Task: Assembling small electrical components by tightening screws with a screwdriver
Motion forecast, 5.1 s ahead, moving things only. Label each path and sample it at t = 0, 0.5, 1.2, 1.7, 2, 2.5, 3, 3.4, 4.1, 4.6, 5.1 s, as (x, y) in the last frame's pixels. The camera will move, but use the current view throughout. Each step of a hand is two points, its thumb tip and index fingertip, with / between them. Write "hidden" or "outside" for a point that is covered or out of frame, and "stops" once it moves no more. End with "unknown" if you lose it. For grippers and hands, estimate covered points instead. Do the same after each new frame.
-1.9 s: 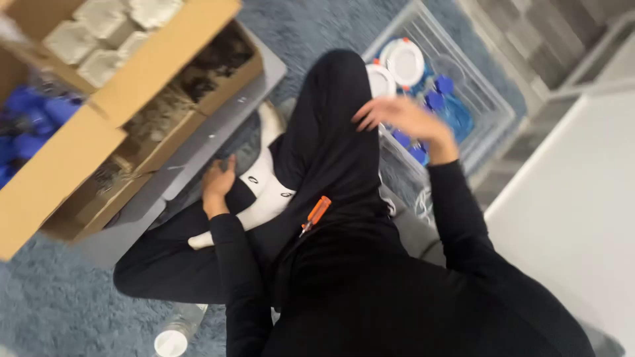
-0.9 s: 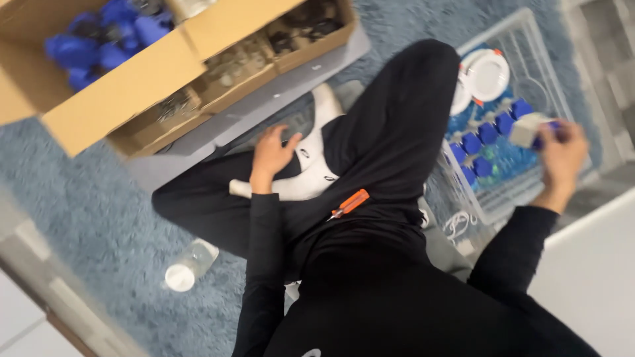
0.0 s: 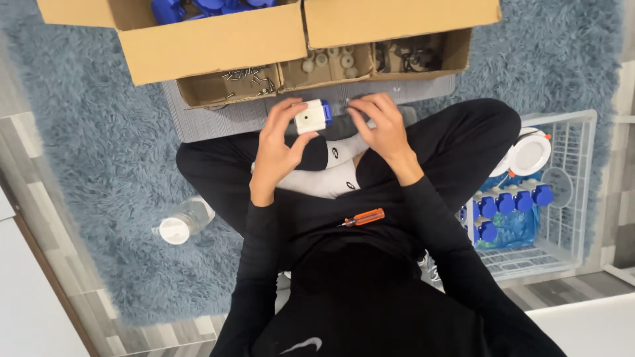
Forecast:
orange-handled screwdriver: (352, 221) (352, 221) (352, 221) (352, 221) (352, 221) (352, 221) (352, 221) (352, 221) (359, 224) (358, 219) (413, 129)
left hand: (317, 130)/(307, 104) (308, 115)/(314, 99) (321, 115)/(305, 117) (317, 125)/(311, 116) (322, 128)/(317, 115) (323, 123)/(303, 122) (315, 123)/(312, 112) (313, 90)/(307, 98) (341, 124)/(333, 104) (340, 125)/(330, 111) (340, 126)/(327, 112)
right hand: (350, 109)/(348, 101) (359, 99)/(358, 98) (316, 126)/(324, 96) (319, 132)/(328, 103) (320, 132)/(328, 103) (321, 132)/(328, 104) (319, 133)/(328, 104) (318, 133)/(328, 105) (375, 218)/(373, 215) (368, 224)/(363, 214) (453, 127)/(449, 121)

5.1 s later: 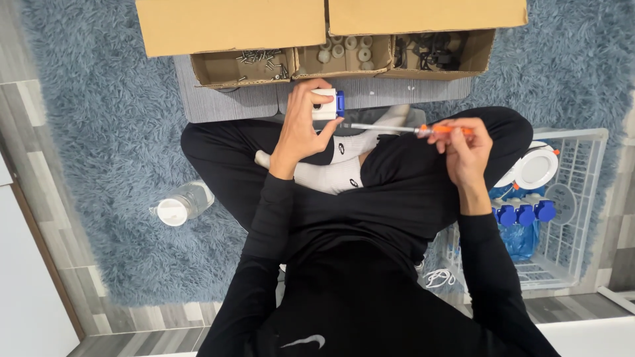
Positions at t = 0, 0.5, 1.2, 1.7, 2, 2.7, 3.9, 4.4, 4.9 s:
orange-handled screwdriver: (417, 130) (418, 120) (415, 117) (414, 119) (408, 115) (412, 107) (412, 100) (414, 101) (415, 106)
left hand: (343, 117)/(332, 101) (346, 119)/(334, 102) (341, 122)/(332, 105) (337, 124)/(332, 106) (331, 120)/(326, 102) (329, 118)/(322, 99) (328, 110)/(321, 93) stops
right hand: (457, 128)/(454, 123) (455, 118)/(452, 114) (433, 125)/(440, 114) (435, 120)/(443, 104) (445, 100)/(438, 99) (440, 102)/(441, 87) (436, 109)/(449, 77) (439, 107)/(450, 83) (447, 105)/(448, 90)

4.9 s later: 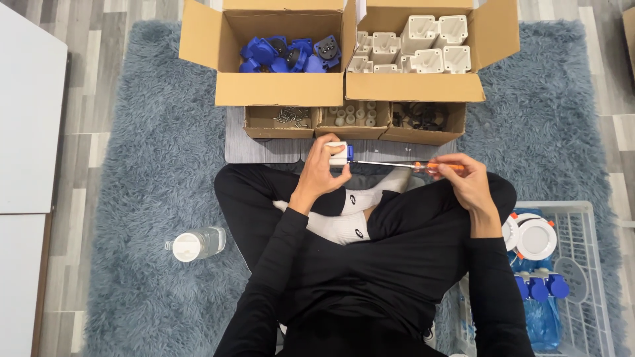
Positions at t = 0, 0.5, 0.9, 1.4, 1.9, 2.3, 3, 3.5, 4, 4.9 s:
left hand: (347, 164)/(343, 148) (347, 165)/(343, 149) (347, 165)/(342, 149) (350, 160)/(352, 147) (310, 132)/(308, 133) (349, 172)/(341, 141) (340, 169)/(347, 162) (338, 171)/(350, 158) (353, 179)/(352, 158) (348, 171)/(353, 152)
right hand: (438, 165)/(438, 155) (436, 161)/(435, 154) (437, 161)/(431, 160) (443, 169)/(440, 165) (452, 176)/(450, 167) (452, 170)/(449, 161) (452, 169)/(448, 165) (448, 169)/(444, 166) (438, 174)/(436, 169) (425, 181)/(429, 166)

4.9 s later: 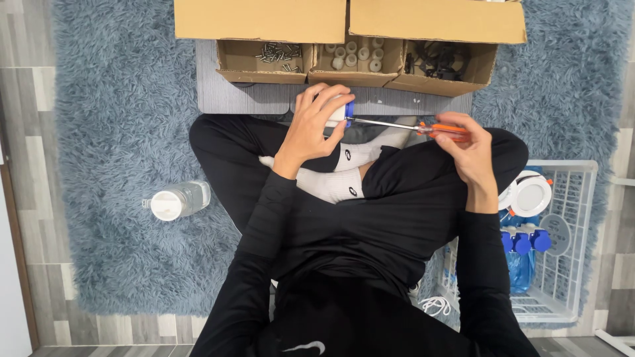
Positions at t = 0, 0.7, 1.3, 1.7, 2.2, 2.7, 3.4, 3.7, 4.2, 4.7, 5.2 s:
left hand: (347, 122)/(355, 98) (344, 122)/(354, 95) (346, 123)/(354, 96) (347, 122)/(354, 96) (348, 122)/(354, 97) (349, 122)/(355, 97) (349, 121)/(355, 96) (349, 121)/(355, 97) (349, 120)/(354, 98) (351, 120)/(354, 98) (363, 118)/(368, 107)
right hand: (434, 135)/(440, 117) (452, 119)/(443, 113) (446, 126)/(441, 124) (441, 136)/(450, 118) (445, 133)/(455, 111) (445, 129)/(455, 102) (437, 137)/(447, 123) (456, 111)/(445, 114) (441, 134)/(449, 115) (443, 131)/(449, 111) (460, 122)/(452, 121)

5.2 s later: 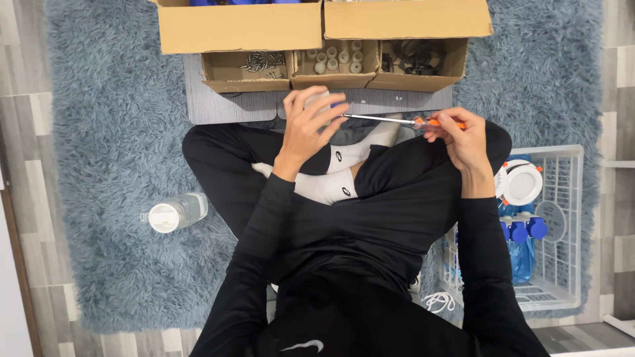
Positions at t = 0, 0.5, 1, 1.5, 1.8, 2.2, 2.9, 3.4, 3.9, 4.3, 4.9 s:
left hand: (347, 117)/(351, 105) (283, 64)/(276, 54) (342, 121)/(328, 85) (335, 119)/(337, 97) (342, 121)/(336, 112) (339, 117)/(338, 110) (335, 118)/(340, 111) (332, 120)/(337, 113) (331, 121)/(336, 114) (337, 116)/(337, 112) (325, 100)/(324, 101)
right hand: (444, 114)/(437, 114) (456, 112)/(445, 112) (450, 119)/(445, 109) (456, 117)/(449, 112) (453, 120)/(447, 114) (449, 121)/(443, 115) (425, 134)/(431, 120) (426, 128)/(432, 111) (425, 125)/(433, 106) (443, 116)/(437, 113) (448, 115)/(439, 114)

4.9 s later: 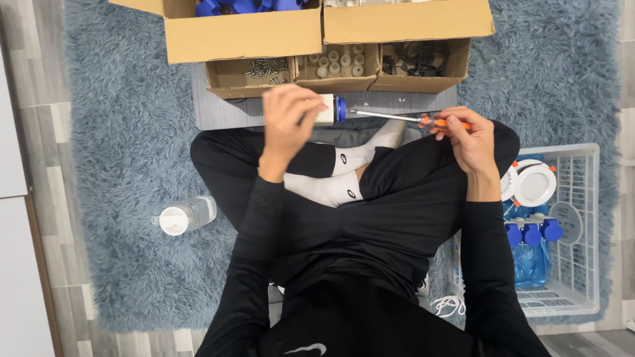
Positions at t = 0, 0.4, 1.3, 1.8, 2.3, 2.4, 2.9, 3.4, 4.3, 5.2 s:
blue socket cover: (340, 109) (340, 109) (339, 110) (338, 107) (338, 105) (338, 103) (339, 102) (334, 102) (321, 110) (354, 159)
orange-handled screwdriver: (417, 119) (417, 115) (412, 125) (412, 127) (413, 126) (414, 125) (411, 134) (331, 211) (323, 244) (326, 239)
left hand: (325, 102)/(324, 103) (304, 94)/(297, 101) (342, 121)/(341, 112) (339, 119)/(341, 115) (339, 117)/(339, 116) (340, 117)/(341, 117) (310, 95)/(312, 99) (321, 111)/(328, 95) (328, 122)/(331, 102) (365, 172)/(350, 157)
right hand: (452, 115)/(443, 113) (454, 119)/(449, 113) (453, 125)/(447, 119) (451, 125)/(446, 120) (452, 124)/(446, 120) (454, 124)/(447, 120) (450, 130)/(444, 127) (354, 210)/(348, 204) (328, 233)/(324, 227) (364, 140)/(357, 139)

